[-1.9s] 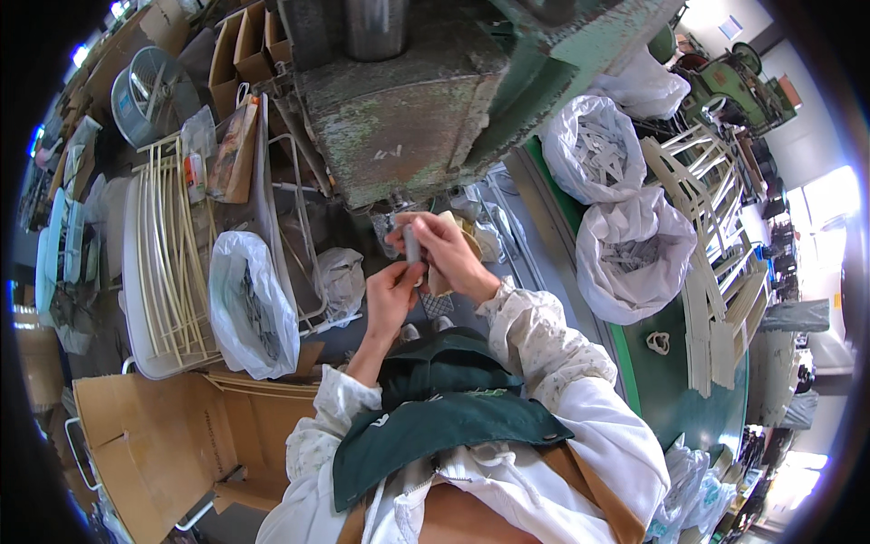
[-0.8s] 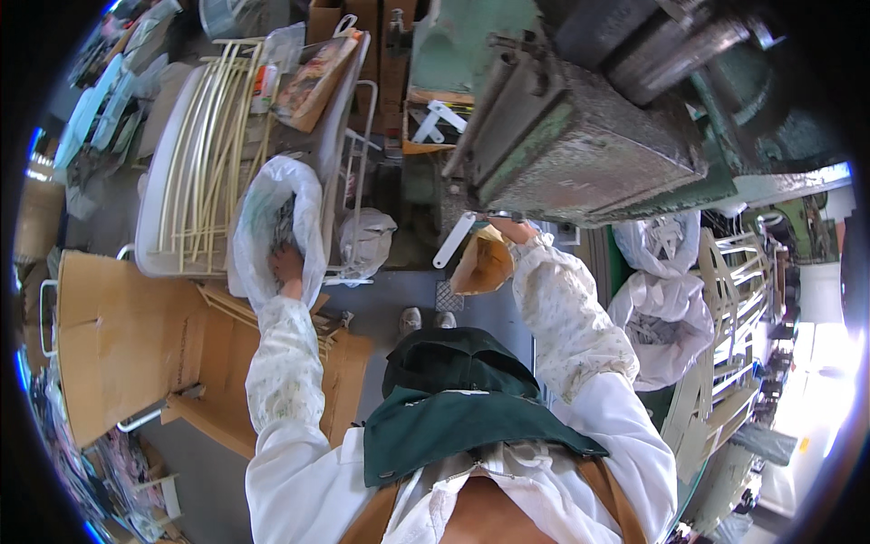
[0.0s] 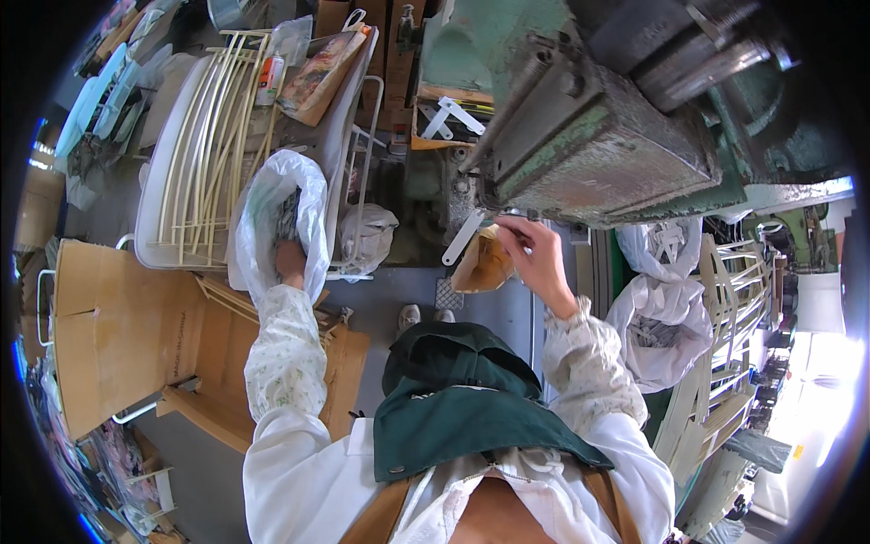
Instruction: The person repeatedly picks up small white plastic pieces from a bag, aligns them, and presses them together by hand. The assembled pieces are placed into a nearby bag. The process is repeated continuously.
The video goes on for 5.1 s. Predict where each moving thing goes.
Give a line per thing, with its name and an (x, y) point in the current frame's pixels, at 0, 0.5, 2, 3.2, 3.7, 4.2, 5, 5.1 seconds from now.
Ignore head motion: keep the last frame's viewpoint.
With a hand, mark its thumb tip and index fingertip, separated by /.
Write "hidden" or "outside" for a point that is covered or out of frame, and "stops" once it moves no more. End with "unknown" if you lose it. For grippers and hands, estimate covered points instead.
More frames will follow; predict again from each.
white flat strip with holes: (464, 237) (464, 237) (464, 237) (464, 237) (464, 237) (476, 242) (486, 239) (488, 239)
bunch of white flat strips: hidden (283, 233) (325, 284) (443, 296) (403, 262) (429, 213) stops
left hand: (295, 245)/(285, 248) (287, 245)/(279, 250) (316, 262)/(336, 274) (450, 305)/(457, 301) (424, 269)/(424, 268) (453, 219)/(450, 217) (466, 221)/(463, 218) (461, 224)/(458, 222)
right hand: (501, 235)/(501, 231) (374, 319)/(366, 311) (327, 261)/(327, 258) (472, 293)/(467, 268) (476, 255)/(470, 253) (471, 246)/(461, 255) (486, 244)/(474, 256) (489, 244)/(477, 256)

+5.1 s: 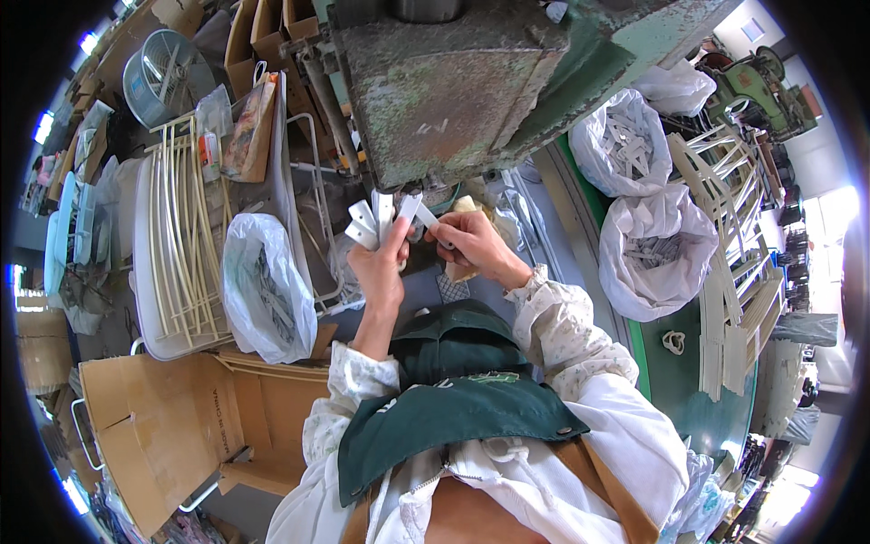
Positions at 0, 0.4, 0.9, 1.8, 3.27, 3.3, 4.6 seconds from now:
bunch of white flat strips: (370, 223) (362, 226) (358, 233) (400, 280) (484, 268) (486, 269) (413, 280)
small bunch of white flat strips: hidden hidden hidden hidden (643, 246) (647, 244) (444, 208)
left hand: (401, 219)/(398, 218) (397, 225)/(386, 222) (394, 228)/(385, 228) (412, 279)/(420, 281) (497, 272)/(498, 275) (498, 272)/(499, 276) (413, 276)/(425, 259)
right hand: (435, 226)/(430, 242) (436, 226)/(434, 241) (438, 226)/(439, 244) (673, 180)/(669, 180) (638, 247)/(636, 245) (643, 246)/(640, 245) (436, 219)/(430, 219)

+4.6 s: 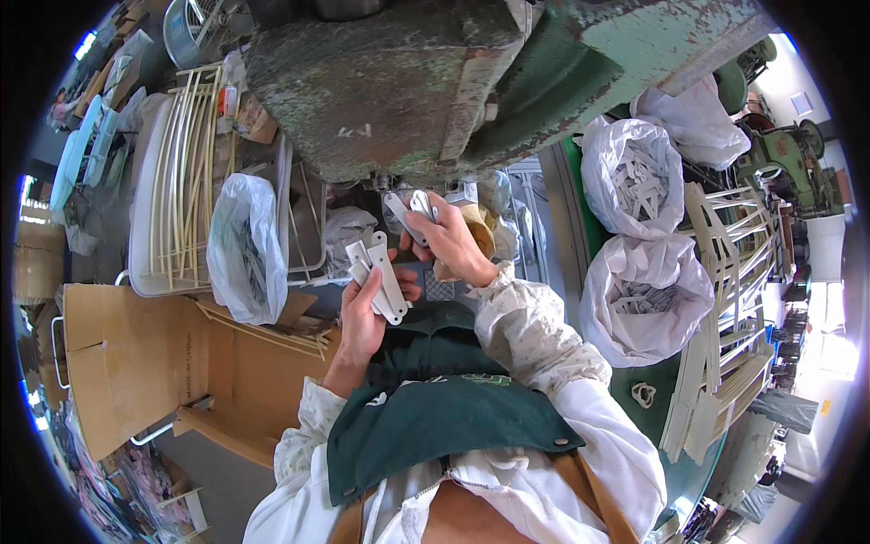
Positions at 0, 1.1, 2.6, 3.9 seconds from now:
bunch of white flat strips: (377, 273) (355, 248) (343, 216) (349, 233)
left hand: (376, 269)/(394, 256) (365, 255)/(374, 257) (370, 223)/(372, 223) (356, 232)/(372, 228)
right hand: (412, 218)/(408, 217) (416, 175)/(424, 163) (413, 226)/(415, 242) (408, 199)/(415, 199)

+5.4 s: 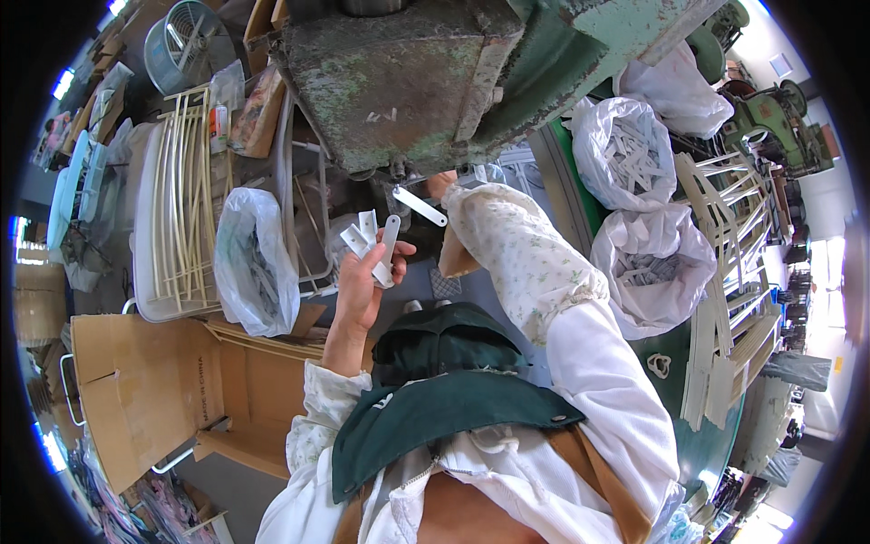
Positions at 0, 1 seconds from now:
right hand: (415, 166)/(416, 154) (413, 188)/(409, 170)

